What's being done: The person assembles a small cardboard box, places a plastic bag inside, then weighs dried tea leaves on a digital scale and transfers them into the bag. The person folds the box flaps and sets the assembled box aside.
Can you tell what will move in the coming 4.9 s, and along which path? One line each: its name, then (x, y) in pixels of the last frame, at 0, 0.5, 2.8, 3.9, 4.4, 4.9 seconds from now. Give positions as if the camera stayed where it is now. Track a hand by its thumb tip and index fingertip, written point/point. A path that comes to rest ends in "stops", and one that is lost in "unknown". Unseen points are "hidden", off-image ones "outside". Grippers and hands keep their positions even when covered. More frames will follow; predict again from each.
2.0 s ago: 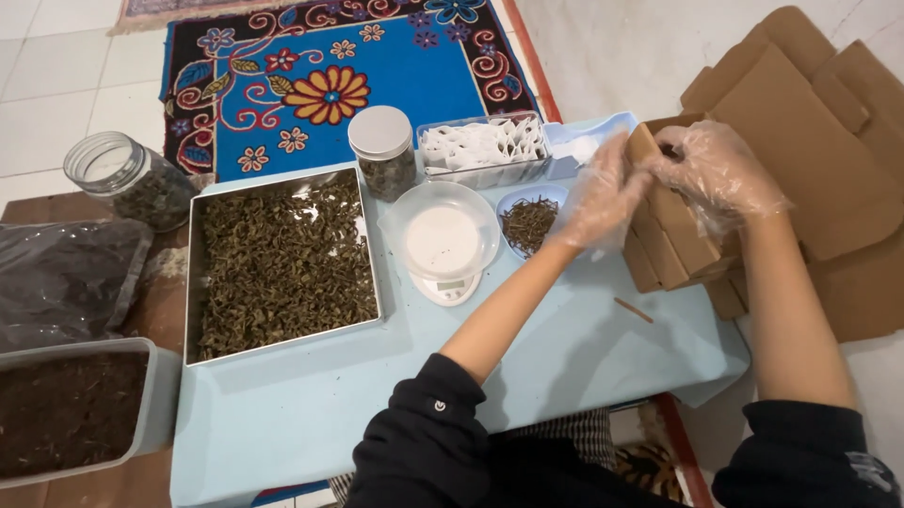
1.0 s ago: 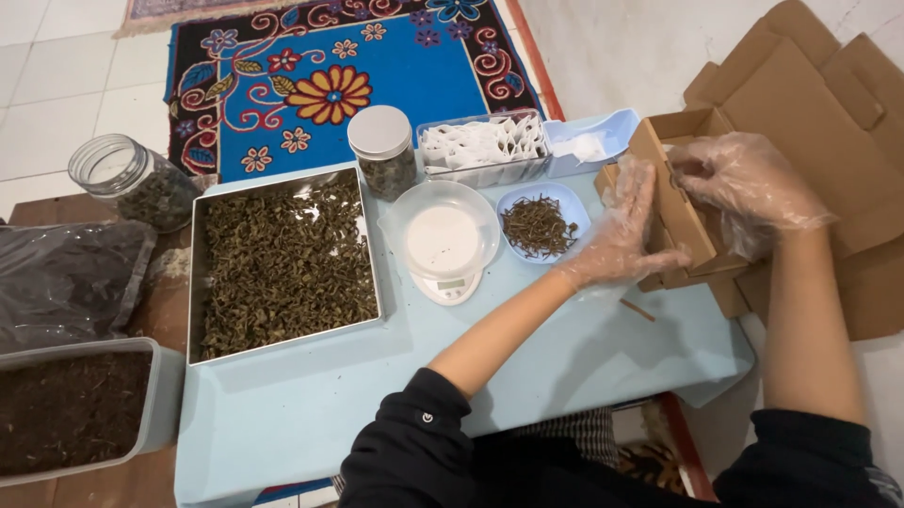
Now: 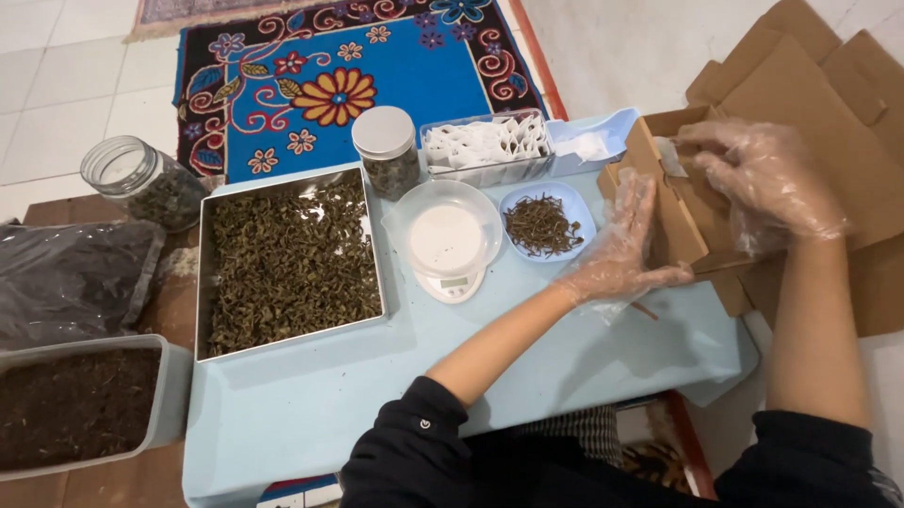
open brown cardboard box: (713, 181) (704, 184) (697, 182) (686, 185) (701, 185) (691, 183)
left hand: (691, 276)/(651, 177) (668, 256)/(633, 177) (610, 157)/(608, 125) (597, 182)/(605, 160) (639, 212)/(636, 191) (613, 253)/(595, 198)
right hand: (697, 159)/(679, 140) (715, 161)/(693, 142) (700, 284)/(741, 278) (764, 262)/(809, 248) (786, 261)/(867, 260) (742, 289)/(780, 273)

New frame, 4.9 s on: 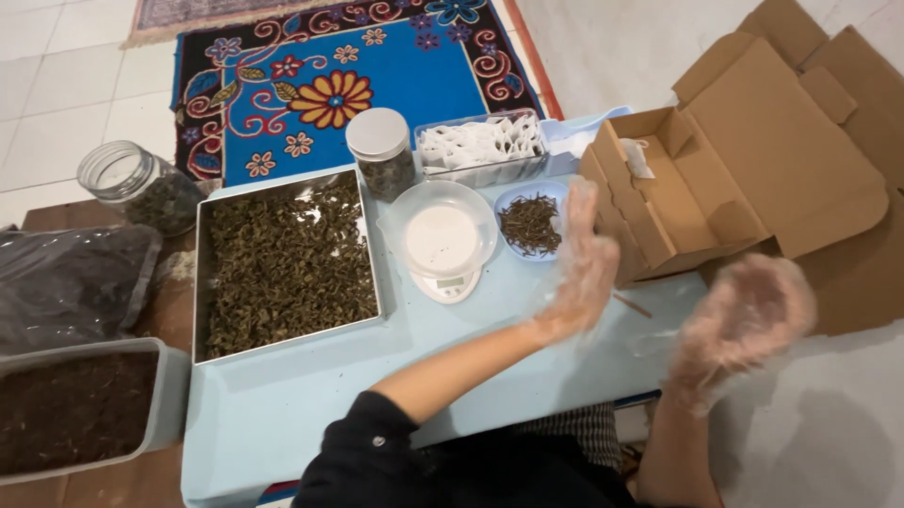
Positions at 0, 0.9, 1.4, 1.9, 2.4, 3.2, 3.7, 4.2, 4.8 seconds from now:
small handful of dried tea leaves: hidden hidden hidden (287, 242) (310, 209) (392, 230) (418, 237) (435, 235) (428, 236)
left hand: (608, 249)/(590, 194) (479, 311)/(483, 299) (493, 322)/(489, 311) (497, 354)/(491, 350) (408, 252)/(408, 252) (396, 190)/(398, 198) (416, 222)/(406, 218) (425, 226)/(435, 218) (415, 212)/(419, 213)
right hand: (736, 282)/(774, 266) (349, 260)/(344, 261) (319, 236)/(267, 237) (315, 235)/(305, 249) (336, 229)/(326, 208) (435, 233)/(408, 209) (436, 215)/(436, 206) (451, 225)/(458, 222) (433, 213)/(450, 207)

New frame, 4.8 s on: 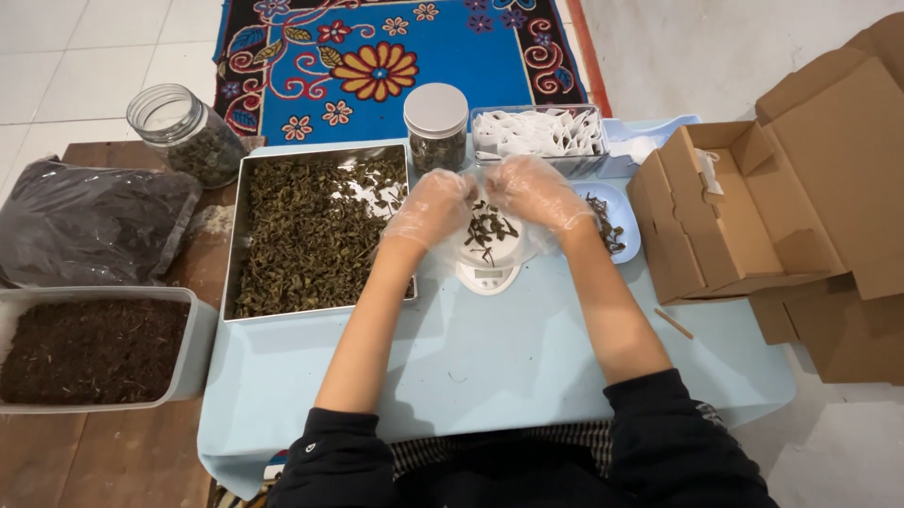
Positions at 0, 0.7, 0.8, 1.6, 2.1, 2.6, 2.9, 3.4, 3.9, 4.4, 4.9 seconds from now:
left hand: (464, 199)/(467, 200) (461, 202)/(451, 196) (463, 204)/(451, 196) (458, 194)/(451, 196) (465, 194)/(445, 184) (447, 187)/(439, 194) (448, 183)/(433, 189) (439, 191)/(439, 194) (461, 202)/(460, 203) (455, 199)/(452, 195) (450, 205)/(448, 202)
right hand: (484, 203)/(502, 199) (471, 209)/(482, 204) (471, 202)/(481, 203) (470, 213)/(480, 211) (470, 213)/(483, 213) (469, 213)/(482, 212) (472, 218)/(482, 214) (473, 216)/(486, 206) (477, 204)/(498, 204) (553, 180)/(571, 189) (556, 178)/(557, 182)

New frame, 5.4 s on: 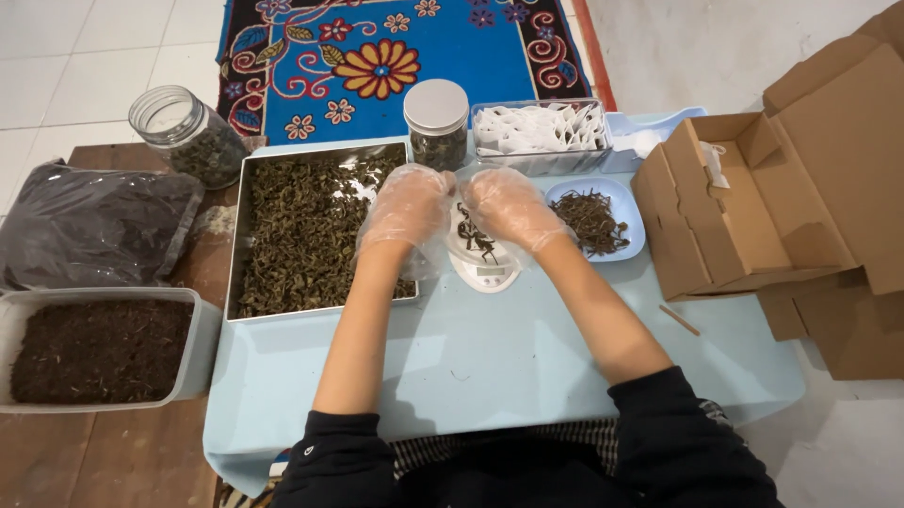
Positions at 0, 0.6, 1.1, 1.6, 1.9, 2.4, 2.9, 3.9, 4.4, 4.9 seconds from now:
left hand: (444, 192)/(451, 195) (444, 197)/(448, 200) (444, 196)/(443, 201) (443, 199)/(443, 205) (450, 206)/(443, 206) (451, 204)/(447, 203) (453, 203)/(447, 200) (454, 200)/(446, 206) (450, 207)/(445, 209) (450, 209)/(443, 212)
right hand: (475, 212)/(480, 212) (477, 206)/(485, 205) (482, 207)/(500, 210) (571, 169)/(589, 186) (546, 183)/(549, 184) (477, 221)/(486, 219) (469, 223)/(483, 219) (483, 210)/(503, 209) (511, 206)/(529, 205) (588, 183)/(598, 188)

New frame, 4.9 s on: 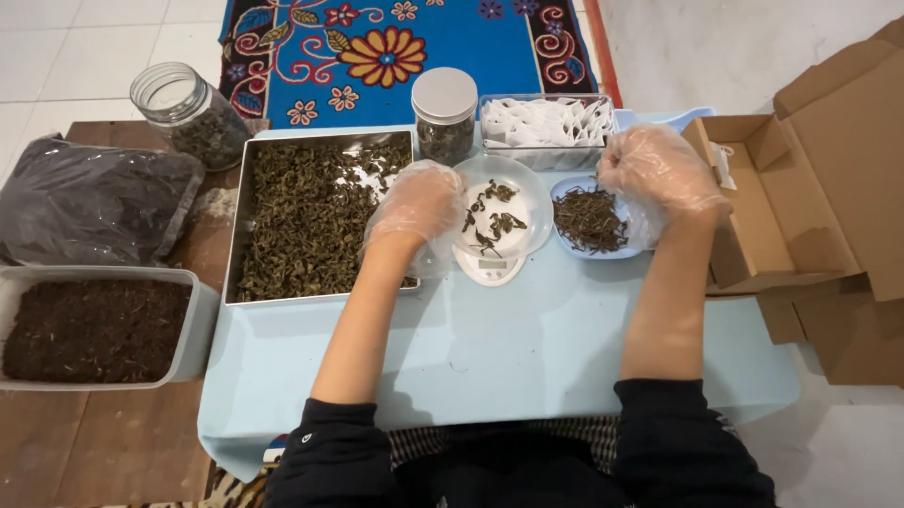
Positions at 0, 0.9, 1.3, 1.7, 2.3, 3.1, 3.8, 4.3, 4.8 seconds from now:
right hand: (599, 177)/(608, 183) (589, 167)/(588, 164) (516, 208)/(521, 210) (494, 228)/(491, 228) (493, 229)/(493, 227) (498, 191)/(513, 198) (486, 208)/(495, 214) (590, 173)/(602, 183) (500, 193)/(496, 198)

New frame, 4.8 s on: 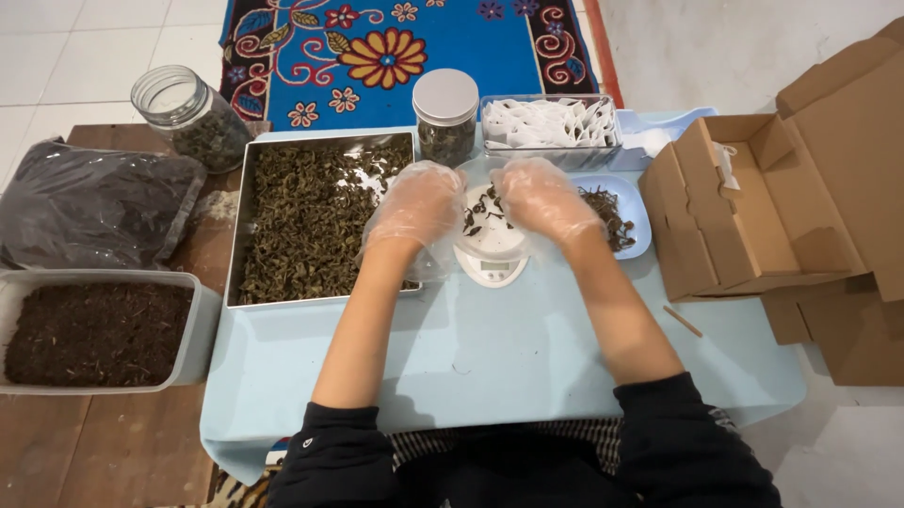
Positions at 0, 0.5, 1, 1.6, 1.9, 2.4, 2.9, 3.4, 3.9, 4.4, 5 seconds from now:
clear plastic weighing bowl: (499, 209) (499, 209) (499, 209) (499, 209) (499, 209) (499, 209) (495, 209) (399, 163) (352, 207) (495, 165) (491, 207)
small handful of dried tea leaves: (487, 209) (487, 209) (487, 209) (487, 209) (487, 209) (487, 209) (509, 233) (408, 205) (390, 219) (381, 227) (380, 224)
left hand: (457, 195)/(454, 197) (458, 196)/(456, 198) (449, 192)/(448, 194) (445, 191)/(444, 195) (450, 189)/(436, 186) (458, 164)/(445, 154) (351, 176)/(382, 159) (357, 196)/(397, 178) (362, 180)/(390, 174) (373, 198)/(374, 208) (375, 199)/(369, 213)
right hand: (502, 195)/(498, 200) (498, 221)/(505, 225) (505, 287)/(517, 288) (510, 288)/(514, 286) (506, 289)/(512, 287) (540, 209)/(561, 184) (537, 219)/(534, 196) (468, 176)/(455, 116) (414, 207)/(386, 204) (544, 187)/(536, 134) (531, 207)/(522, 185)

